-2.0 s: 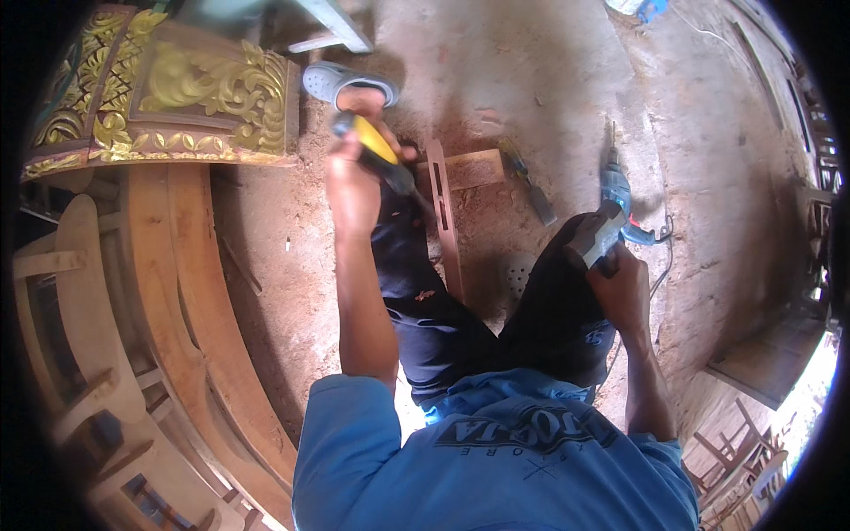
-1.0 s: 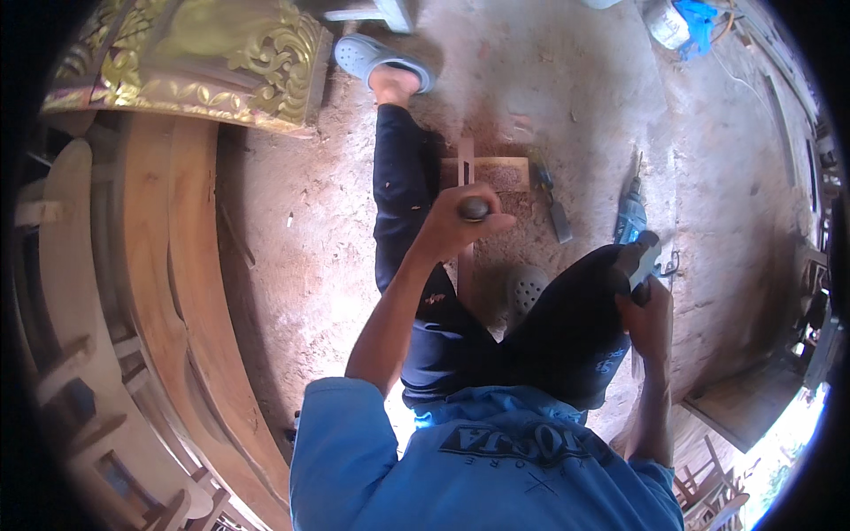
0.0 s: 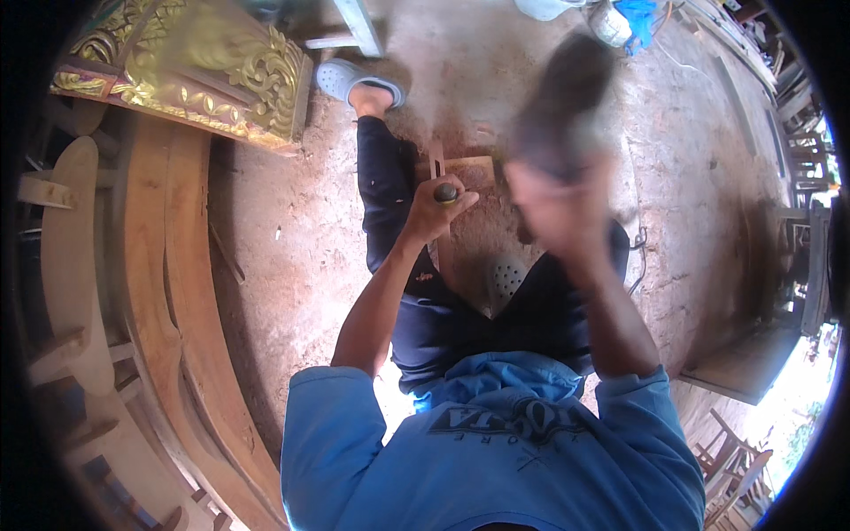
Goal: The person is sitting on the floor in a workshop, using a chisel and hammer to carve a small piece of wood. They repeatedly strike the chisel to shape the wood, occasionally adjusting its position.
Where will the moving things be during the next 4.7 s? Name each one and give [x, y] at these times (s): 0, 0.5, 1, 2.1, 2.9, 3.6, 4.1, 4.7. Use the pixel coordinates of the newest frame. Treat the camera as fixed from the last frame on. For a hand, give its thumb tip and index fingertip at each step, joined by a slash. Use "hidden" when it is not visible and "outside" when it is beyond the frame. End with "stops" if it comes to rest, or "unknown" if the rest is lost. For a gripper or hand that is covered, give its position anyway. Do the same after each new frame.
yellow and black handled chisel: [445, 194] [450, 196] [444, 150] [400, 185] [421, 193] [437, 200] [438, 176] [452, 206]
heavy steel hammer with wooden handle: [558, 133] [673, 145] [598, 234] [607, 245] [442, 206] [470, 199] [603, 236] [596, 230]
left hand: [474, 195]/[462, 199] [475, 202]/[465, 202] [470, 156]/[460, 165] [423, 177]/[413, 184] [448, 196]/[452, 183] [461, 199]/[460, 190] [462, 175]/[453, 188] [465, 194]/[457, 202]
right hand: [502, 173]/[508, 151] [527, 179]/[537, 143] [586, 259]/[590, 244] [593, 267]/[595, 260] [460, 230]/[462, 196] [493, 231]/[501, 211] [590, 257]/[595, 255] [590, 252]/[596, 241]

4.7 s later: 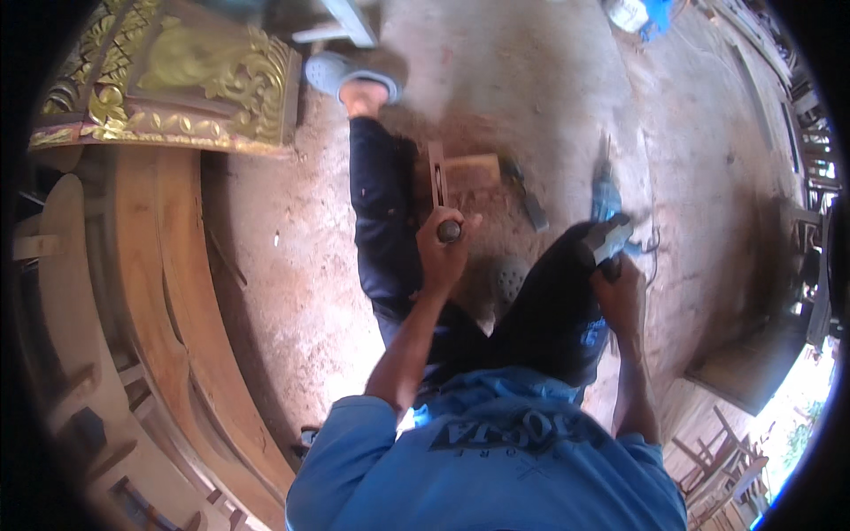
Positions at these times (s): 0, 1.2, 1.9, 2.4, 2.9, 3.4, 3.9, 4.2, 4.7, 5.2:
yellow and black handled chisel: [449, 231] [449, 258] [445, 250] [442, 242] [494, 242] [489, 241] [483, 247] stops
left hand: [465, 210]/[457, 219] [473, 280]/[452, 252] [457, 270]/[441, 242] [454, 256]/[433, 234] [497, 262]/[480, 230] [493, 256]/[477, 237] [497, 417]/[491, 412] [491, 422]/[489, 429] [499, 429]/[491, 432] [495, 423]/[498, 431]

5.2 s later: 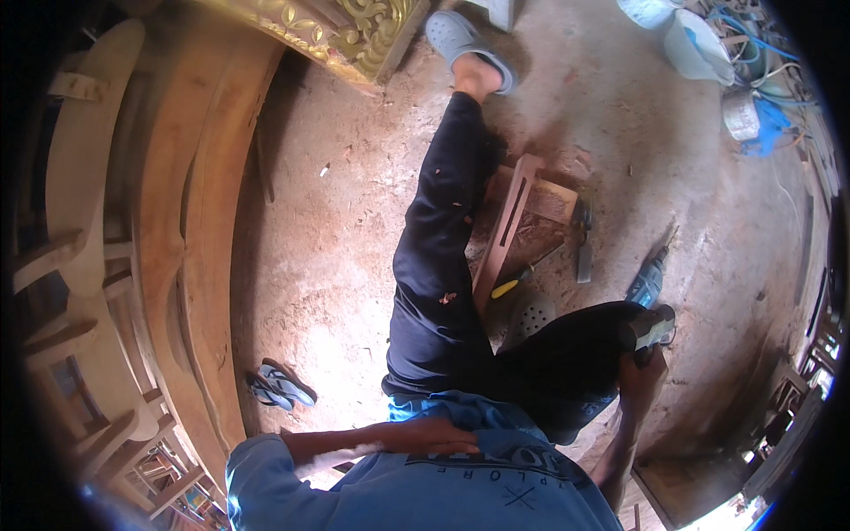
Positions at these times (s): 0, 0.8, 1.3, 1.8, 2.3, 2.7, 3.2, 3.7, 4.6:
heavy steel hammer with wooden handle: [645, 336] [654, 343] [689, 289] [625, 225] [623, 224] [612, 233] [626, 232] stops
wide chisel with dark handle: [584, 246] [584, 246] [584, 246] [584, 246] [584, 246] [584, 246] [584, 246] [599, 225] [607, 134]
left hand: [474, 450]/[469, 456] [486, 356]/[482, 369] [507, 261]/[484, 240] [500, 255]/[479, 254] [499, 257]/[480, 255] [502, 259]/[480, 253] [500, 256]/[483, 251] [520, 251]/[496, 225] [623, 162]/[602, 156]
right hand: [627, 356]/[635, 343] [629, 355]/[636, 348] [669, 304]/[668, 300] [612, 239]/[624, 231] [618, 235]/[620, 233] [604, 218]/[603, 217] [622, 190]/[629, 186] [596, 240]/[601, 239] [617, 239]/[622, 241]

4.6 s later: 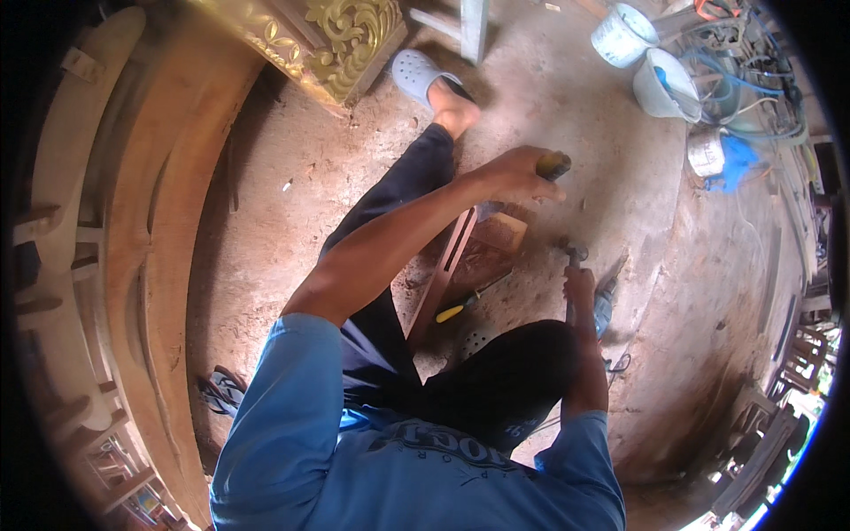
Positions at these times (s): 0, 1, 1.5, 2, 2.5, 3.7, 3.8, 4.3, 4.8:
heavy steel hammer with wooden handle: [574, 260] [634, 294] [548, 201] [517, 192] [523, 181] [495, 219] [503, 223] [563, 270] [620, 307]
wide chisel with dark handle: [551, 166] [529, 210] [513, 206] [499, 203] [487, 201] hidden hidden [484, 239] [502, 236]
left hand: [568, 194]/[547, 188] [531, 236]/[522, 215] [507, 220]/[515, 190] [487, 211]/[501, 183] [489, 208]/[504, 178] [484, 231]/[501, 198] [496, 219]/[511, 192] [487, 248]/[491, 232] [509, 237]/[499, 228]
right hand: [567, 270]/[573, 273] [587, 324]/[603, 308] [528, 247]/[552, 236] [514, 252]/[543, 232] [511, 240]/[534, 222] [492, 256]/[510, 233] [498, 261]/[517, 242] [513, 295]/[544, 270] [558, 330]/[582, 300]

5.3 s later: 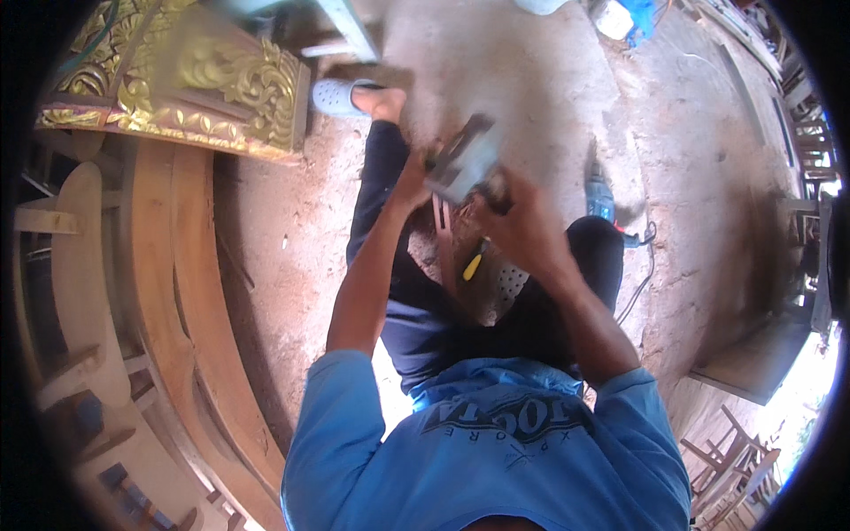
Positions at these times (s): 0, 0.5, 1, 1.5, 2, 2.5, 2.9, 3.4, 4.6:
heavy steel hammer with wooden handle: [469, 166] [459, 196] [466, 171] [460, 213] [562, 217] [533, 218] [526, 208] [518, 182] [485, 147]
wide chisel with dark handle: [432, 159] [434, 152] [437, 144] [431, 141] [425, 138] [401, 135] [431, 138] [415, 140] [419, 109]
left hand: [459, 177]/[457, 160] [461, 192]/[459, 172] [460, 162]/[452, 152] [469, 223]/[466, 202] [428, 96]/[435, 109] [431, 126]/[419, 131] [462, 142]/[446, 143] [444, 139]/[433, 138] [448, 115]/[441, 123]
right hand: [483, 207]/[492, 178] [470, 222]/[482, 191] [471, 208]/[482, 186] [473, 240]/[488, 217] [543, 247]/[548, 235] [521, 252]/[523, 236] [514, 243]/[514, 221] [509, 223]/[514, 202] [486, 186]/[495, 166]

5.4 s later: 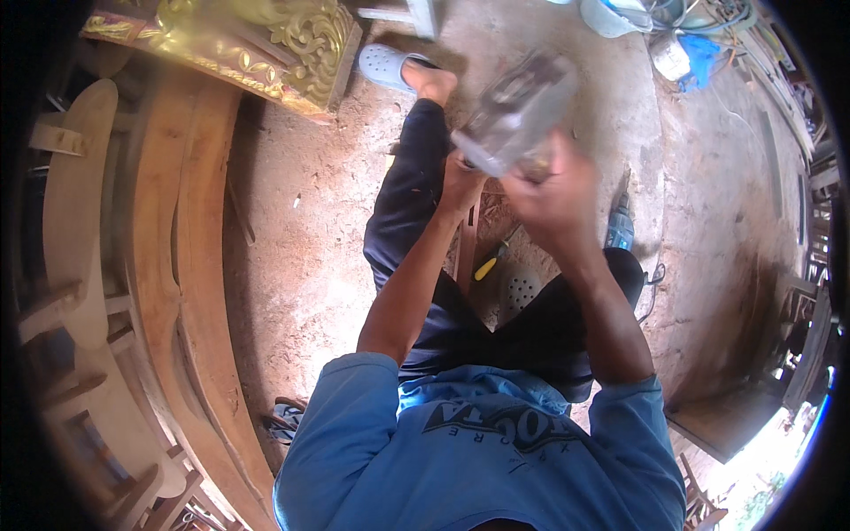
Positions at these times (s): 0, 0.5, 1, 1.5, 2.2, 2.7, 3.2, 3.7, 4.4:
heavy steel hammer with wooden handle: [519, 125] [600, 137] [517, 160] [488, 192] [506, 180] [635, 193] [548, 197] [544, 198] [597, 204]
wide chisel with dark handle: [467, 161] [480, 156] [486, 116] hidden hidden [473, 195] [476, 204] [467, 145] [511, 87]
left hand: [496, 163]/[492, 143] [504, 162]/[499, 144] [506, 130]/[502, 125] [499, 193]/[491, 167] [499, 160]/[495, 142] [499, 200]/[485, 200] [502, 211]/[495, 186] [492, 156]/[486, 155] [508, 48]/[523, 66]
right hand: [503, 173]/[515, 143] [569, 180]/[580, 145] [521, 199]/[531, 173] [501, 217]/[507, 186] [505, 207]/[518, 188] [579, 231]/[591, 197] [527, 239]/[545, 194] [528, 219]/[531, 221] [532, 130]/[533, 102]

